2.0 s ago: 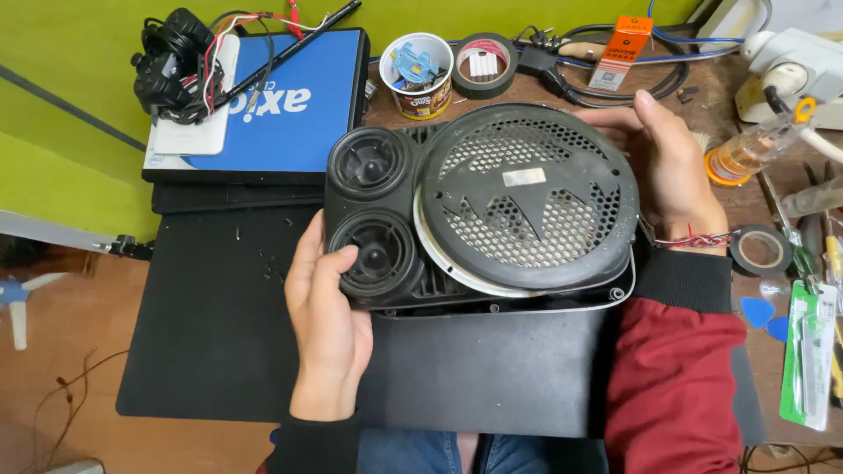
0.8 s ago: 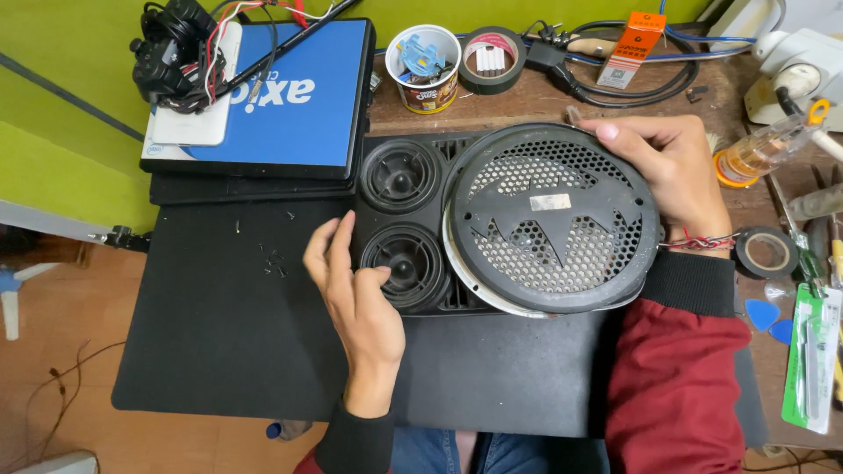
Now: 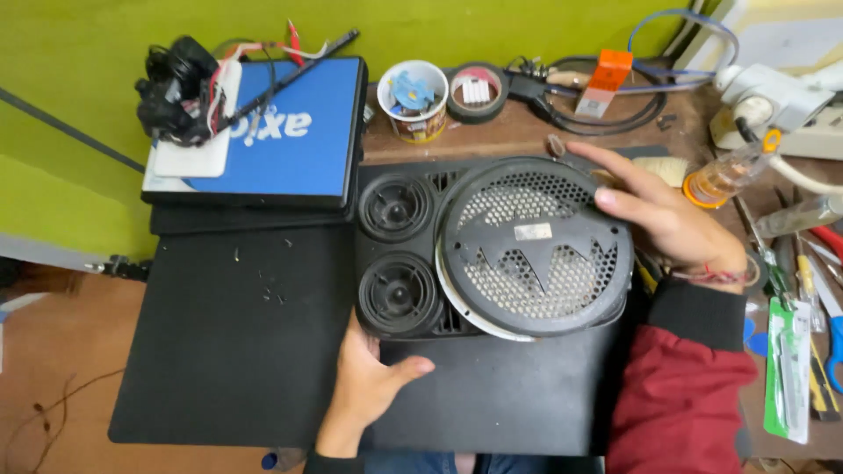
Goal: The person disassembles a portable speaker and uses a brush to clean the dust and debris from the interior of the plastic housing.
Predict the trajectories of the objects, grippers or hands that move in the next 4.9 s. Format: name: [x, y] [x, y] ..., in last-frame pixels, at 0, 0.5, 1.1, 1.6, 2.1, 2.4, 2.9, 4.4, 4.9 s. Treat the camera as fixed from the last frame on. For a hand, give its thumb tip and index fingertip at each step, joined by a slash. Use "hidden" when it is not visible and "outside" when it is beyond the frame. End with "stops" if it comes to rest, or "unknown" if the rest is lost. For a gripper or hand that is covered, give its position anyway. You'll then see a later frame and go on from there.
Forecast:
black speaker front panel with round grille and drivers: [493, 248] [467, 230] [556, 177] [602, 160] [640, 54] [678, 64] [661, 67] [616, 104] [625, 100]
black plastic speaker housing: hidden [456, 328] [478, 227] [514, 210] [556, 180] [572, 186] [565, 186] [523, 166] [529, 163]
left hand: [430, 360]/[385, 286] [415, 328]/[344, 281] [554, 327]/[439, 288] [567, 331]/[432, 282] [651, 296]/[603, 210] [601, 319]/[596, 249] [585, 335]/[575, 271] [509, 284]/[459, 165] [519, 288]/[485, 182]
right hand: [597, 198]/[570, 146] [579, 189]/[551, 152] [543, 206]/[512, 193] [681, 234]/[605, 190] [717, 197]/[639, 149] [689, 186]/[630, 147] [732, 209]/[663, 160] [647, 293]/[650, 115] [628, 223]/[644, 107]

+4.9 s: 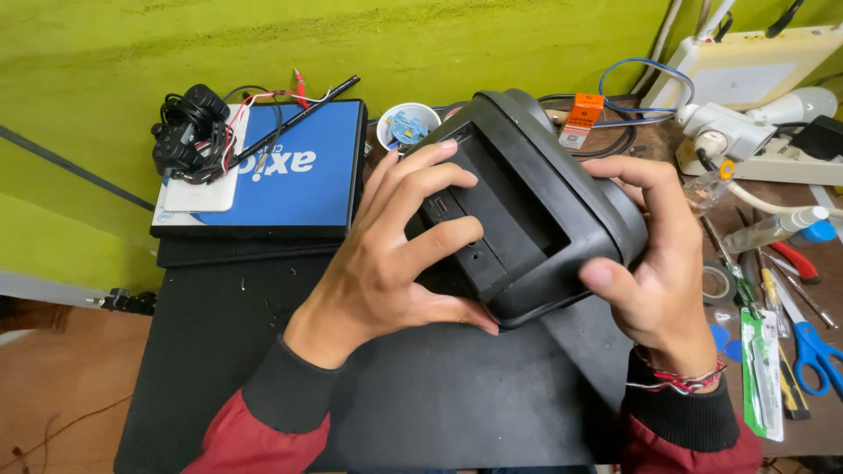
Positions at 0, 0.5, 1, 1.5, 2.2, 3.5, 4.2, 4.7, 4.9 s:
black speaker front panel with round grille and drivers: [580, 169] [572, 167] [555, 149] [499, 161] [498, 164] [496, 159] [496, 160] [494, 160] [487, 150]
black plastic speaker housing: [507, 217] [503, 220] [510, 223] [492, 246] [491, 250] [510, 242] [523, 246] [508, 248] [482, 236]
left hand: [506, 324]/[472, 236] [515, 327]/[481, 242] [521, 316]/[481, 232] [549, 332]/[469, 270] [534, 335]/[466, 274] [531, 336]/[500, 273] [545, 343]/[500, 278] [539, 356]/[509, 231] [454, 288]/[440, 183]
right hand: [589, 268]/[598, 168] [581, 247]/[592, 170] [610, 230]/[583, 152] [594, 214]/[540, 156] [590, 220]/[536, 157] [587, 207]/[531, 151] [584, 206]/[529, 150] [580, 206]/[525, 150] [579, 186]/[524, 139]

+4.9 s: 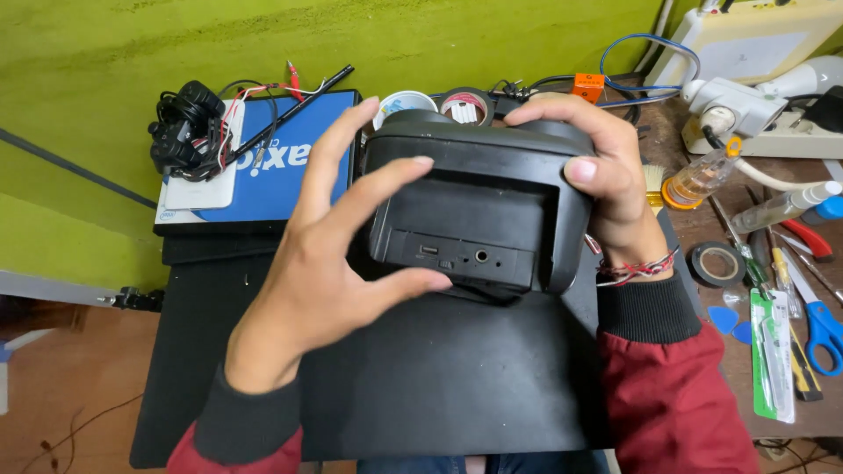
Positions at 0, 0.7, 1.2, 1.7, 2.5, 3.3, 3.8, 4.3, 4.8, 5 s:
black speaker front panel with round grille and drivers: [477, 133] [487, 69] [477, 43] [470, 29] [473, 26] [483, 35] [492, 40] [490, 49] [487, 41] [484, 37]
black plastic speaker housing: [474, 221] [486, 180] [477, 156] [483, 139] [484, 137] [491, 149] [498, 151] [488, 152] [486, 146] [485, 143]
left hand: [447, 274]/[428, 168] [457, 192]/[404, 93] [385, 173]/[377, 51] [421, 167]/[386, 55] [425, 165]/[390, 53] [425, 177]/[396, 58] [439, 194]/[406, 61] [412, 196]/[398, 63] [409, 183]/[394, 63] [409, 171]/[395, 61]
right hand: [571, 167]/[516, 122] [574, 182]/[566, 86] [524, 180]/[536, 67] [533, 147]/[548, 42] [537, 132]/[561, 90] [611, 73]/[605, 23] [600, 117]/[578, 33] [585, 169]/[570, 38] [581, 144]/[569, 32] [579, 127]/[573, 26]

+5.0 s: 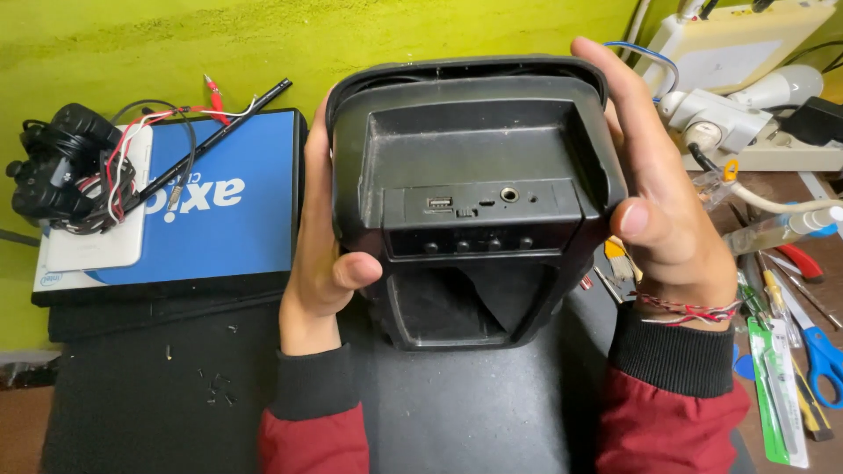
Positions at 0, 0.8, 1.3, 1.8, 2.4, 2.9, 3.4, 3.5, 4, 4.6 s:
black speaker front panel with round grille and drivers: [464, 66] [457, 62] [456, 57] [459, 64] [483, 147] [496, 182] [480, 162] [472, 158] [435, 174] [407, 284]
black plastic speaker housing: [472, 213] [468, 212] [469, 206] [470, 216] [489, 325] [515, 386] [489, 318] [480, 308] [436, 332] [384, 441]
left hand: [367, 268]/[334, 93] [367, 262]/[330, 96] [369, 254]/[329, 93] [370, 279]/[330, 102] [290, 373]/[332, 157] [420, 351]/[299, 176] [422, 338]/[333, 185] [416, 318]/[328, 192] [297, 306]/[307, 261] [174, 358]/[238, 335]
right hand: [629, 215]/[576, 45] [629, 202]/[559, 50] [611, 237]/[577, 45] [581, 272]/[592, 79] [591, 388]/[610, 128] [628, 432]/[615, 163] [565, 280]/[556, 210] [550, 259]/[551, 230] [551, 255]/[542, 248] [540, 304]/[531, 298]

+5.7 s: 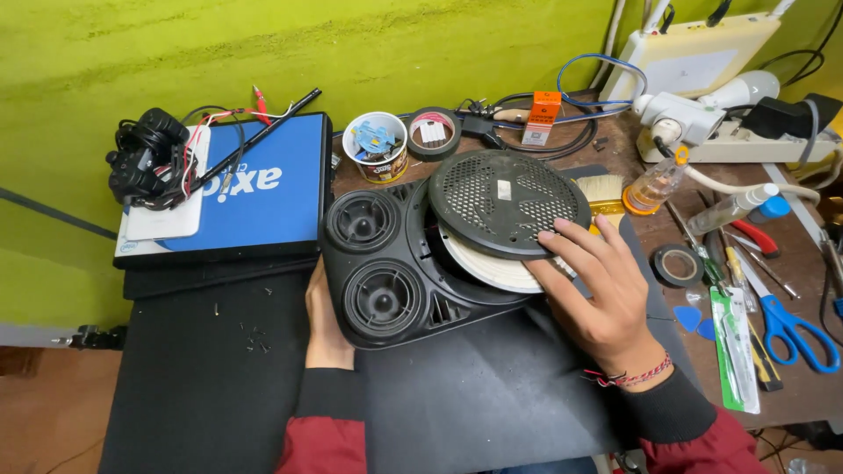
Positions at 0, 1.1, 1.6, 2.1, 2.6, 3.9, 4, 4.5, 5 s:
black speaker front panel with round grille and drivers: [448, 253] [448, 244] [451, 240] [457, 239] [413, 221] [340, 302] [345, 312] [340, 336] [339, 331]
black plastic speaker housing: [454, 323] [456, 246] stops
left hand: [344, 255]/[352, 238] [352, 283]/[348, 259] [354, 278]/[343, 258] [370, 266]/[350, 247] [305, 262]/[301, 245] [218, 303]/[232, 259] [210, 283]/[234, 259] [215, 282]/[251, 268] [225, 289]/[245, 271]
right hand: [540, 263]/[533, 268] [506, 288]/[479, 277] [501, 327]/[499, 287] [560, 202]/[560, 183] [507, 196]/[537, 136] [402, 362]/[474, 284] [397, 382]/[475, 307] [373, 438]/[456, 359] [373, 422]/[446, 343]

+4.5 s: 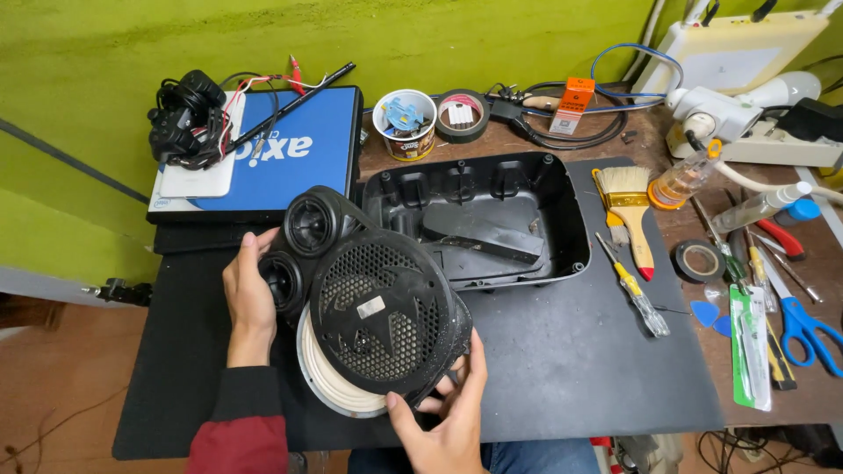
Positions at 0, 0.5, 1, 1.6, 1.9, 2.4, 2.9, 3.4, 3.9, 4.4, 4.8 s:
black speaker front panel with round grille and drivers: [362, 300] [361, 295] [366, 294] [366, 294] [363, 295] [368, 295] [373, 292] [388, 288] [374, 293] [386, 311] [392, 302]
black plastic speaker housing: [477, 221] [477, 221] [477, 221] [477, 221] [477, 221] [475, 226] [483, 224] [496, 240] stops
left hand: [247, 238]/[279, 229] [255, 246]/[274, 232] [299, 292]/[252, 267] [297, 295]/[246, 271] [300, 307]/[244, 280] [328, 369]/[302, 357] [329, 348]/[312, 327] [321, 336]/[306, 316] [314, 323]/[315, 311] [333, 312]/[342, 298] [344, 294]/[360, 285]
right hand: [388, 398]/[473, 331] [391, 382]/[466, 313] [411, 374]/[474, 303] [417, 372]/[478, 297] [421, 371]/[480, 298] [563, 247]/[596, 209] [600, 257]/[582, 216] [614, 284]/[629, 251] [421, 376]/[449, 351] [403, 435]/[448, 405] [385, 424]/[425, 413]

